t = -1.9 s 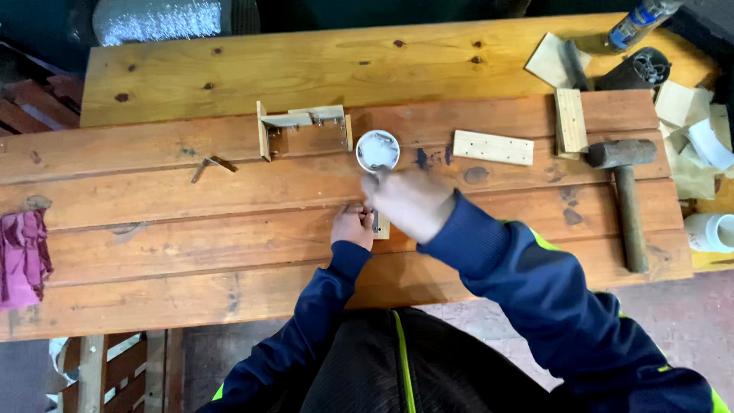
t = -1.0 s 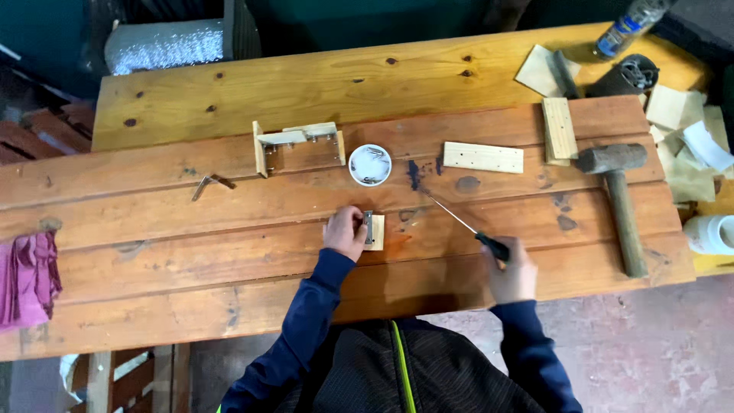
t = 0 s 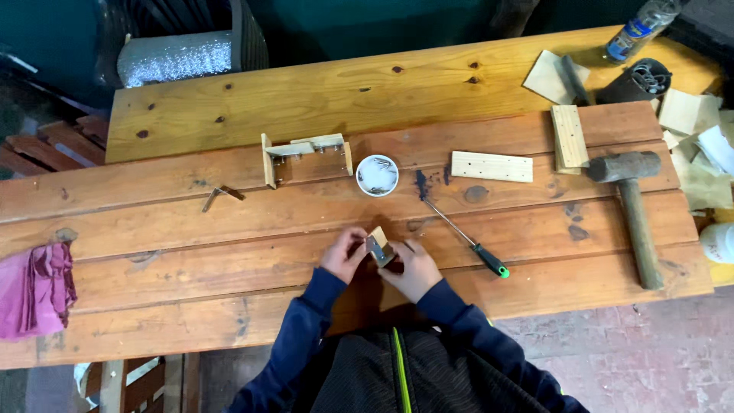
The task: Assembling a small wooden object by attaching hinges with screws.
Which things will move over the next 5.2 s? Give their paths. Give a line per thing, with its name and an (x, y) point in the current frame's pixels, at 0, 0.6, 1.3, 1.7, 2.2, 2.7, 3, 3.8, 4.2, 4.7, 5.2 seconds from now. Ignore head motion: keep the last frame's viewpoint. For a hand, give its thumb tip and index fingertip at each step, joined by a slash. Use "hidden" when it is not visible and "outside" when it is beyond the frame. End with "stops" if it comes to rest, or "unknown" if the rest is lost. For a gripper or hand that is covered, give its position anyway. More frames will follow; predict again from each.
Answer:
small wooden block with metal bracket: (380, 247) (350, 262) (323, 260) (320, 255) (319, 256) (318, 256) (321, 256) (330, 248) (328, 241) (332, 240) (326, 246)
long wooden plank with drilled holes: (492, 166) (492, 166) (487, 167) (414, 215) (372, 239) (366, 231) (370, 263) (360, 248) (369, 244) stops
left hand: (365, 247)/(367, 236) (347, 262)/(343, 256) (317, 258)/(325, 246) (307, 256)/(314, 241) (323, 275)/(309, 243) (318, 271)/(310, 247) (319, 272)/(313, 250) (328, 261)/(328, 243) (334, 257)/(338, 229) (350, 261)/(321, 242) (345, 264)/(326, 260)
right hand: (381, 269)/(389, 244) (353, 285)/(366, 265) (494, 185)/(497, 151) (424, 228)/(437, 192) (384, 253)/(378, 235) (369, 256)/(370, 229) (388, 241)/(388, 222) (367, 247)/(363, 228) (358, 239)/(358, 239) stops

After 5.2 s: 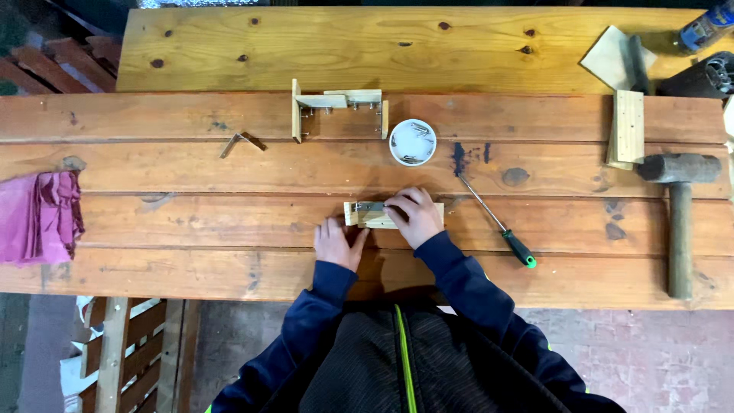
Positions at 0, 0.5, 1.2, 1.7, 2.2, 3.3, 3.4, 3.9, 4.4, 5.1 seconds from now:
screwdriver with black and green handle: (502, 228) (502, 228) (502, 228) (502, 228) (502, 228) (502, 228) (502, 228) (502, 228) (502, 228) (522, 229)
left hand: (367, 233)/(347, 226) (392, 241)/(379, 214) (391, 237)/(378, 208) (392, 236)/(377, 212) (390, 236)/(379, 213) (377, 230)/(374, 212) (379, 226)/(377, 211) (380, 212)/(382, 202) (383, 212)/(382, 205) (383, 211)/(384, 209)
right hand: (388, 205)/(386, 205) (388, 208)/(388, 206) (386, 209)/(388, 205) (416, 148)/(415, 146) (421, 153)/(416, 155) (386, 204)/(385, 201) (387, 205)/(385, 201) (386, 203)/(385, 201) (392, 207)/(393, 205) (538, 237)/(556, 219)

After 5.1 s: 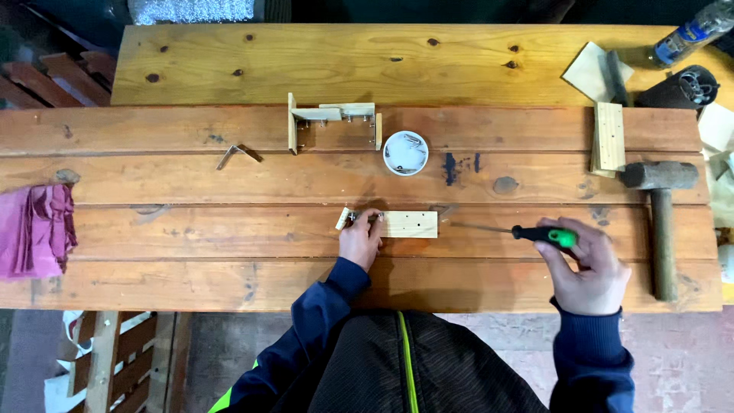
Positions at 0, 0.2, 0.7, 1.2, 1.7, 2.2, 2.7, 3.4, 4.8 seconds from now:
screwdriver with black and green handle: (518, 232) (471, 215) (420, 209) (413, 204) (398, 208) (406, 204) (397, 204) (411, 199) (399, 194)
right hand: (534, 240)/(552, 222) (486, 223)/(512, 195) (424, 212)/(427, 194) (419, 204)/(416, 186) (398, 211)/(387, 199) (390, 203)/(406, 195) (393, 221)/(390, 217) (396, 190)/(430, 207) (373, 214)/(406, 199)

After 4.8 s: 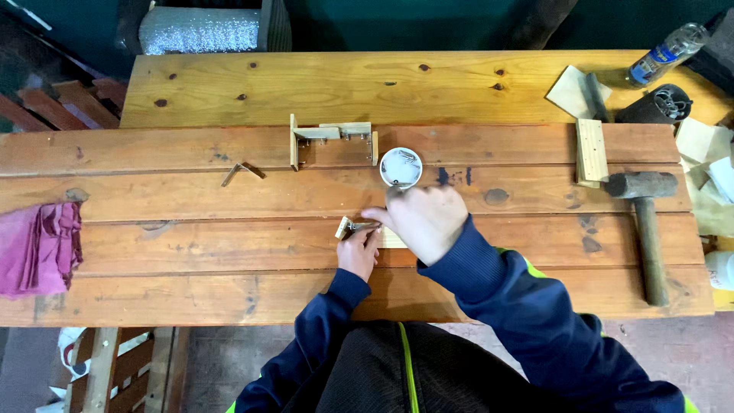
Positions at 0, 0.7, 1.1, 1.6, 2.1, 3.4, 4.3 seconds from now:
screwdriver with black and green handle: (395, 202) (394, 198) (384, 204) (492, 234) hidden (467, 228) (467, 228)
small wooden block with metal bracket: (343, 227) (342, 229) (343, 230) (360, 223) (399, 204) stops
long wooden plank with drilled holes: (390, 237) (390, 237) (387, 239) (402, 255) (389, 248) stops
left hand: (376, 231)/(377, 229) (377, 232)/(377, 226) (378, 234)/(379, 228) (387, 240)/(390, 234) (400, 250)/(395, 232) stops
right hand: (370, 220)/(401, 206) (383, 216)/(410, 216) (387, 227)/(391, 222) (496, 252)/(502, 245) (444, 204)/(454, 191) (414, 205)/(414, 203) (402, 222)/(399, 218)

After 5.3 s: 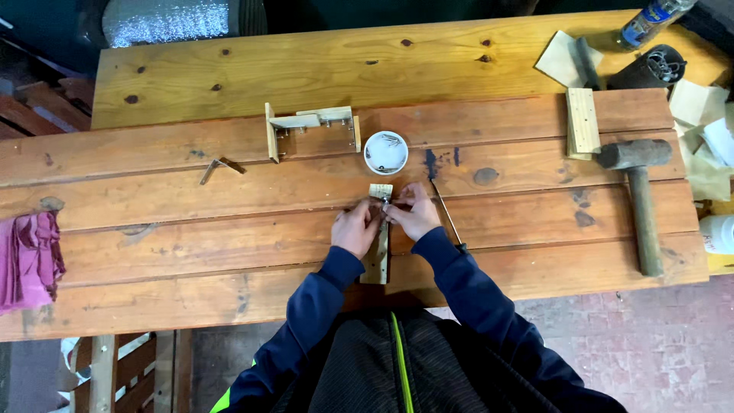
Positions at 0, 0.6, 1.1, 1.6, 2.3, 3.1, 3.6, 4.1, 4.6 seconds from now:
screwdriver with black and green handle: (453, 229) (453, 229) (440, 240) (429, 237) (331, 229) (284, 221) (299, 251) (308, 248) (317, 253)
left hand: (382, 215)/(371, 218) (381, 213)/(383, 206) (380, 212)/(379, 206) (382, 215)/(382, 207) (382, 214)/(381, 206) (381, 213)/(381, 208) stops
right hand: (385, 208)/(400, 195) (387, 208)/(400, 198) (439, 258)/(472, 242) (457, 227)/(473, 211) (420, 209)/(429, 186) (398, 204)/(404, 177) (383, 193)/(408, 180) (390, 208)/(399, 191) (387, 214)/(379, 200)

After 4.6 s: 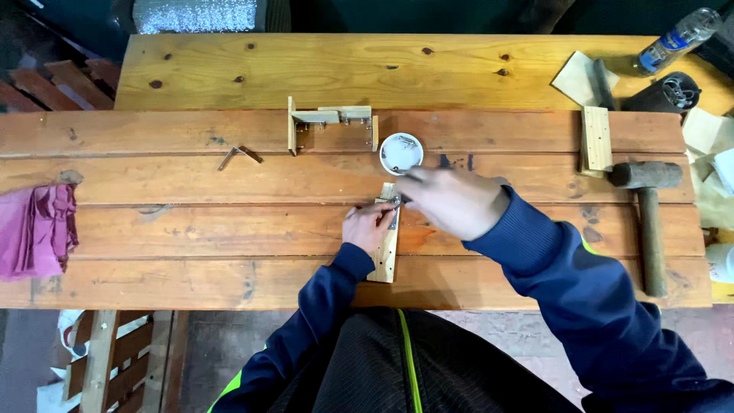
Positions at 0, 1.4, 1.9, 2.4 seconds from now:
screwdriver with black and green handle: (407, 193) (416, 194) (507, 222) (484, 228)
left hand: (394, 210)/(391, 209) (395, 211)/(393, 210) (398, 216)/(398, 209) (400, 226)/(402, 218)
right hand: (408, 208)/(401, 194) (417, 205)/(417, 188) (513, 238)/(516, 223) (485, 245)/(498, 238)

